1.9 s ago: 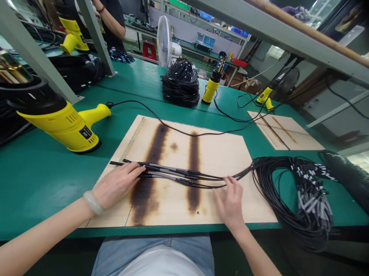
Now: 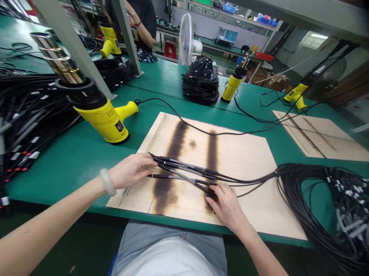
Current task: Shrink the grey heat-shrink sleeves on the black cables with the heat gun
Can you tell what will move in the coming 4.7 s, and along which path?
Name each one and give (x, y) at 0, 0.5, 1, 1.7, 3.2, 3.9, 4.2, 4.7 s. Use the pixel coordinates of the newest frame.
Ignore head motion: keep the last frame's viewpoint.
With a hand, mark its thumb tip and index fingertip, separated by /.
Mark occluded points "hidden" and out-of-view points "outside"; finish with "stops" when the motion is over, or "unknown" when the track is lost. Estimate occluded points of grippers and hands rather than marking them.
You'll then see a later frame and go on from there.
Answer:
black cable with grey sleeve: (183, 177) (186, 188) (179, 203) (165, 205) (183, 205) (191, 206) (188, 200) (188, 200)
left hand: (154, 170)/(158, 168) (161, 173)/(165, 171) (145, 191)/(146, 195) (128, 192)/(131, 194) (144, 192)/(131, 190) (139, 187)/(132, 186) (148, 177)/(155, 174) (150, 176)/(154, 182)
right hand: (208, 197)/(208, 189) (208, 200)/(206, 204) (209, 214)/(206, 210) (196, 218)/(191, 213) (208, 215)/(205, 210) (216, 214)/(213, 210) (217, 201)/(214, 191) (210, 194)/(208, 193)

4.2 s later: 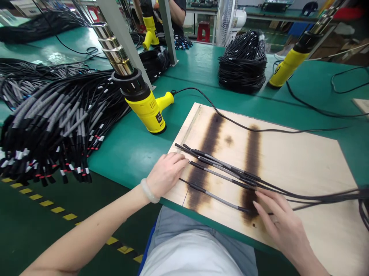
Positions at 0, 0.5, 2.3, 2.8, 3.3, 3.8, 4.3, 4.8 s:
black cable with grey sleeve: (219, 175) (218, 182) (221, 185) stops
black cable with grey sleeve: hidden hidden hidden (218, 153) (225, 163) (223, 175) (220, 178) (223, 176)
left hand: (183, 166)/(189, 163) (185, 166)/(189, 171) (174, 154)/(183, 155) unknown
right hand: (257, 206)/(255, 195) (248, 196)/(245, 194) (255, 197)/(253, 188) (247, 165)/(247, 165) (252, 176)/(248, 177) (252, 189)/(247, 186) unknown

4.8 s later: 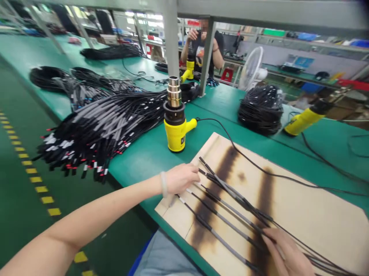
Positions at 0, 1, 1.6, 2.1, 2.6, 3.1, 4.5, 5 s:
black cable with grey sleeve: (236, 214) (230, 210) (230, 210) (235, 212) stops
black cable with grey sleeve: hidden hidden hidden hidden hidden (240, 188) (230, 198) (232, 200)
left hand: (195, 180)/(199, 185) (191, 176)/(192, 181) (188, 176)/(194, 183) (185, 176)/(193, 182) (208, 169)/(216, 167) (214, 170)/(220, 167) (193, 168)/(200, 175) (191, 167)/(198, 175)
right hand: (271, 247)/(264, 237) (258, 233)/(252, 230) (257, 230)/(251, 228) (267, 236)/(261, 233) (260, 217)/(260, 209) (258, 212)/(258, 204) (256, 219)/(249, 213) (257, 216)/(250, 211)

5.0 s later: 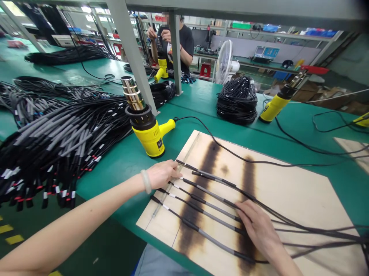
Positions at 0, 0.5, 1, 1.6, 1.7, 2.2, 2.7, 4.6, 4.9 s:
black cable with grey sleeve: (212, 176) (212, 176) (213, 175) (215, 172) (216, 173) (215, 177) (212, 181) (223, 188) (223, 188)
left hand: (171, 174)/(181, 180) (169, 176)/(182, 179) (188, 174)/(192, 176) (201, 168)/(206, 163) (201, 167)/(204, 164) (188, 162)/(190, 165) (179, 164)/(184, 168) (191, 162)/(196, 164) (204, 162)/(206, 166)
right hand: (241, 209)/(234, 206) (251, 214)/(245, 215) (256, 205)/(252, 198) (244, 191)/(240, 192) (244, 192)/(240, 194) (241, 192)/(237, 189) (230, 191)/(225, 190) (253, 195)/(250, 188) (251, 191)/(250, 192)

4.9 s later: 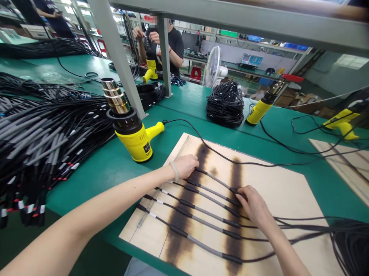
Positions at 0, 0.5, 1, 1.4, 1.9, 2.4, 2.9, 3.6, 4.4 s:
black cable with grey sleeve: (219, 182) (213, 181) (209, 183) (208, 182) (211, 182) (214, 185) stops
left hand: (194, 167)/(196, 171) (182, 166)/(185, 170) (172, 167)/(175, 171) (171, 164)/(176, 169) (171, 165)/(177, 170) (170, 165)/(177, 169) (169, 165)/(178, 160) (161, 171)/(165, 157) (152, 168)/(160, 155)
right hand: (239, 194)/(239, 195) (233, 194)/(232, 196) (232, 193)/(230, 194) (228, 193)/(227, 195) (233, 193)/(230, 193) (239, 195)/(235, 196) (240, 197)/(237, 194) (213, 203)/(210, 200) (210, 199)/(207, 195)

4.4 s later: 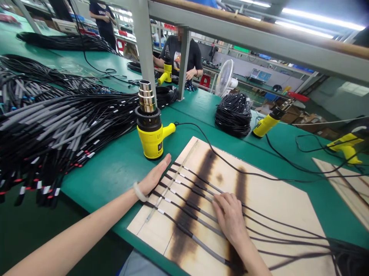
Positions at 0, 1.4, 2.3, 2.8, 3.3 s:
yellow heat gun: (151, 136) (151, 136) (151, 136) (164, 123) (180, 107)
left hand: (165, 164)/(170, 154) (162, 177)/(172, 164) (165, 174)/(169, 160) unknown
right hand: (216, 202)/(213, 198) (204, 213)/(199, 214) (201, 222)/(199, 215) (233, 223)/(231, 218) (343, 223)/(325, 205)

